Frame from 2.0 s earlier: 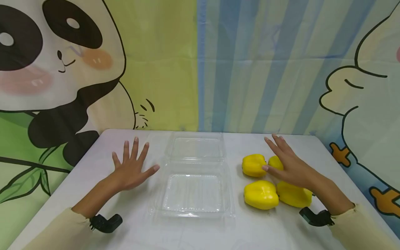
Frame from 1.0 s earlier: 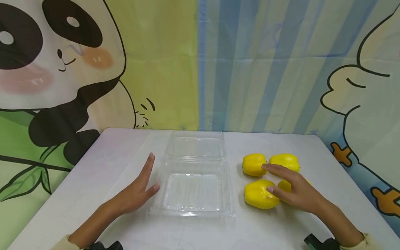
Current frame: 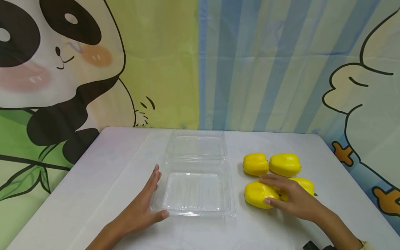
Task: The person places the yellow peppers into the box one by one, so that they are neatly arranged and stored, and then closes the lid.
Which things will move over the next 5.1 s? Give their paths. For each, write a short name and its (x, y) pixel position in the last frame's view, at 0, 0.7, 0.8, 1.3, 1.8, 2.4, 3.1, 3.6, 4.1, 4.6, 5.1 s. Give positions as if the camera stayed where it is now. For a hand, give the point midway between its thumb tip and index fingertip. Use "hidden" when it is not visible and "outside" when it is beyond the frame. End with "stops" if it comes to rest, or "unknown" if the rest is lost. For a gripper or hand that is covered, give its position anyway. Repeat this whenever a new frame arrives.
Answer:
yellow bell pepper: (261, 195) (260, 195) (260, 195) (260, 195) (260, 192) (251, 185) (226, 188) (202, 192) (187, 192) (180, 196) (176, 198)
left hand: (162, 191) (164, 195) (165, 195) (166, 195) stops
right hand: (259, 192) (258, 192) (258, 193) (259, 193) (261, 189) (254, 182) (227, 185) (202, 190) (185, 191) (177, 195) (171, 198)

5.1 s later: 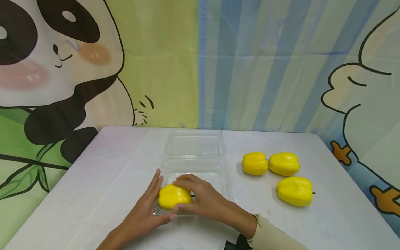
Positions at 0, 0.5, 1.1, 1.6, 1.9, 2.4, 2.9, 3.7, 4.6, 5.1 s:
right hand: (171, 197) (171, 200) (174, 197) (173, 195) (174, 190) (187, 182) (210, 169) (240, 159) (250, 158) (249, 164)

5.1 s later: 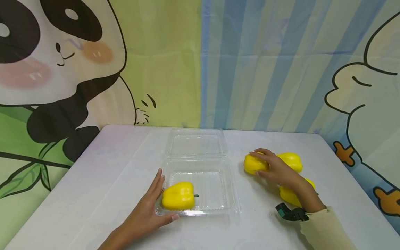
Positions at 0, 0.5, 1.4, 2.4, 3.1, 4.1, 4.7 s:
small yellow bell pepper: (256, 164) (255, 164) (252, 158) (239, 155) (227, 157) (202, 166) (192, 166)
right hand: (252, 164) (251, 163) (250, 158) (237, 154) (224, 157) (197, 166) (186, 164)

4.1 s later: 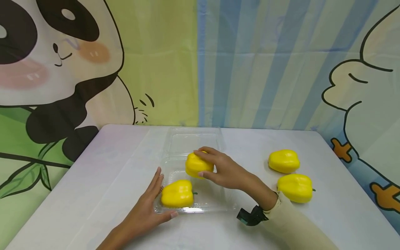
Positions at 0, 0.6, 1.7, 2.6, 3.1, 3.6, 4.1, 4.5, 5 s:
small yellow bell pepper: (199, 164) (190, 164) (176, 168) (175, 171) stops
right hand: (195, 164) (184, 162) (170, 167) (169, 170) (173, 170) (174, 170) (179, 169) (185, 169) (193, 170)

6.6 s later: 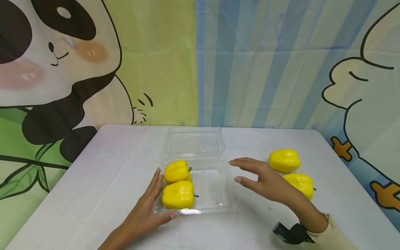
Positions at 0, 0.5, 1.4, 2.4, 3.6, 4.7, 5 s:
large yellow bell pepper: (296, 187) (296, 187) (296, 187) (296, 187) (294, 189) (283, 181) (276, 182)
right hand: (231, 172) (247, 175) (284, 176) (303, 178) (300, 181) (291, 176) (283, 175)

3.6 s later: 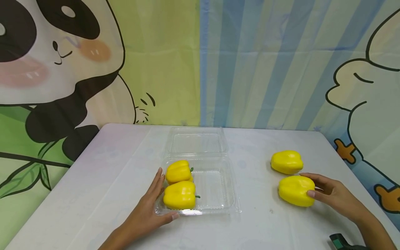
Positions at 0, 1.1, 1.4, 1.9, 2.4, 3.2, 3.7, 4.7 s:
large yellow bell pepper: (297, 191) (286, 183) (279, 184) (269, 184) (259, 184) (247, 181) (237, 182) (218, 187)
right hand: (303, 183) (294, 178) (286, 177) (277, 178) (267, 177) (255, 175) (244, 176) (223, 183)

